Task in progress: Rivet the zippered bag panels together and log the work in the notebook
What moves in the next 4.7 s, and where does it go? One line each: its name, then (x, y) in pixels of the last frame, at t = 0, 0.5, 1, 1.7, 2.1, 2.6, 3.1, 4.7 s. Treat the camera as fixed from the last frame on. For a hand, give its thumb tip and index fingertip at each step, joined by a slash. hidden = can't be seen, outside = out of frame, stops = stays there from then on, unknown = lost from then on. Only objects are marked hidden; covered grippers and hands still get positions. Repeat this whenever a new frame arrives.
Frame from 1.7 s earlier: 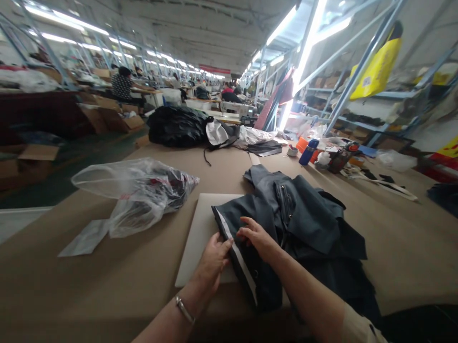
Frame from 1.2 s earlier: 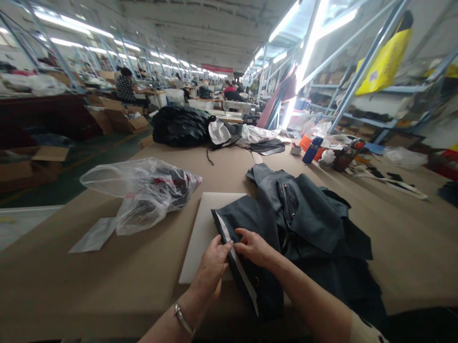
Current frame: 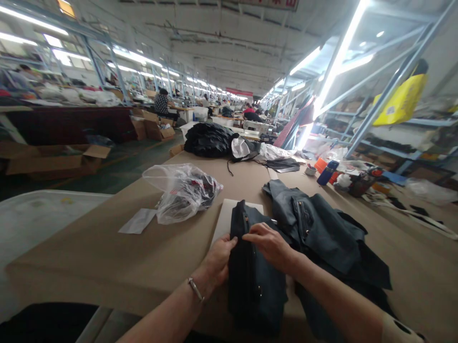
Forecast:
dark zippered bag panel: (256, 267) hidden (262, 252) (251, 215) stops
dark zippered bag panel: (322, 229) (322, 229) (322, 229) (322, 229) (322, 224) (315, 202) (253, 261) (242, 224)
left hand: (244, 238)/(245, 235) (244, 247)/(242, 225) unknown
right hand: (255, 241)/(241, 240) (262, 243)/(258, 249) (243, 230)/(240, 229) (301, 220)/(298, 219) (304, 220)/(301, 219) (320, 191)/(315, 191) (271, 265)/(260, 250) (324, 215)/(322, 218)

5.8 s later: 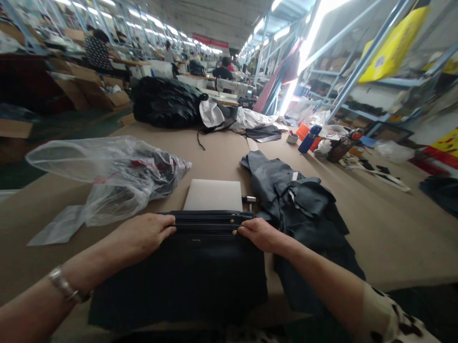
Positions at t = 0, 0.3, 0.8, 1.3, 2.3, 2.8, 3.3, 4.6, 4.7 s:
dark zippered bag panel: (193, 274) (197, 269) (205, 254) (205, 254) (205, 254) (205, 254) (205, 254) hidden hidden
dark zippered bag panel: (308, 212) (308, 212) (308, 212) (308, 221) (305, 227) (309, 239) (223, 318) (213, 257) (207, 256)
left hand: (177, 228)/(171, 235) (182, 225)/(179, 229) (202, 246)/(221, 236) (201, 245)/(221, 235) (252, 224)/(255, 202) (220, 228)/(222, 239) unknown
right hand: (237, 231)/(245, 241) (236, 223)/(241, 231) (279, 195)/(273, 190) (292, 193)/(296, 194) (324, 185)/(308, 168) (396, 199)/(388, 155) (261, 281)/(254, 277) (241, 224)/(242, 222) (262, 221)/(258, 212)

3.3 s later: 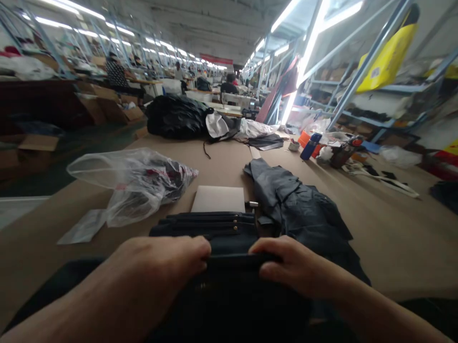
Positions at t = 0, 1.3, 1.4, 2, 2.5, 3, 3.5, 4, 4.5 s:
dark zippered bag panel: (225, 300) (218, 257) (212, 256) stops
dark zippered bag panel: (315, 224) (315, 224) (315, 224) (315, 224) (314, 226) (323, 249) (326, 268) hidden (201, 289)
right hand: (258, 270)/(253, 268) (243, 225)/(245, 224) (263, 223)/(259, 214) (312, 224)/(307, 222) (317, 193)/(314, 194) (359, 274)/(352, 276) (328, 237)/(321, 234) (332, 263)/(336, 272) (244, 241)/(245, 244)

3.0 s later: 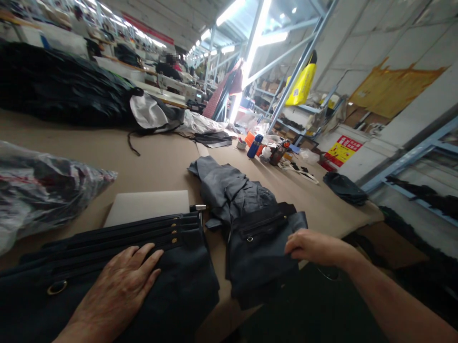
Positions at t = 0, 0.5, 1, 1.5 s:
dark zippered bag panel: (265, 250) (269, 263) hidden outside
left hand: (152, 272)/(161, 255) (154, 272)/(162, 254) (164, 315)/(183, 279) (70, 302)/(44, 328)
right hand: (292, 256)/(288, 260) (270, 228)/(266, 227) (273, 260)/(277, 268) (184, 263)/(187, 264)

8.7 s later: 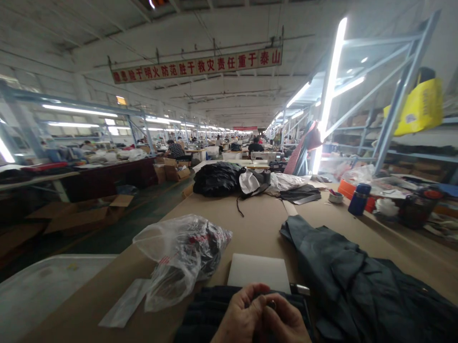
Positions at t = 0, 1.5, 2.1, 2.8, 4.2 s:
small metal rivet fittings: (270, 305) (277, 285) (277, 286) (276, 286) (275, 280)
left hand: (268, 290)/(268, 290) (278, 282)/(270, 289) (278, 285)/(270, 292) (278, 287)/(271, 293) (279, 266)/(272, 286)
right hand: (263, 303)/(255, 307) (287, 291)/(280, 290) (285, 292)/(280, 293) (287, 295)/(280, 294) (278, 283)/(277, 285)

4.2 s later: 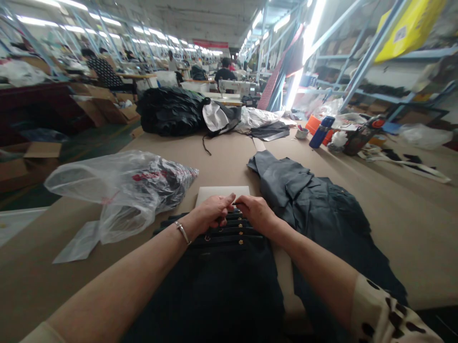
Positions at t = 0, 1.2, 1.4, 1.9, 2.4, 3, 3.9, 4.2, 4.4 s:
small metal rivet fittings: (234, 204) (237, 213) (237, 213) (237, 214) (225, 212) (234, 215) (239, 220) stops
left hand: (238, 193)/(232, 208) (238, 214)/(230, 218) (239, 215)/(231, 218) (235, 211)/(228, 216) (232, 193)/(229, 197) (243, 214)/(234, 223) (239, 222)/(232, 229) stops
right hand: (237, 205)/(236, 207) (244, 218)/(239, 218) (245, 218)/(240, 218) (246, 218)/(241, 218) (225, 214)/(231, 214) (240, 219)/(234, 218) (245, 225)/(238, 225) (247, 225)/(240, 225) (247, 226)/(241, 227)

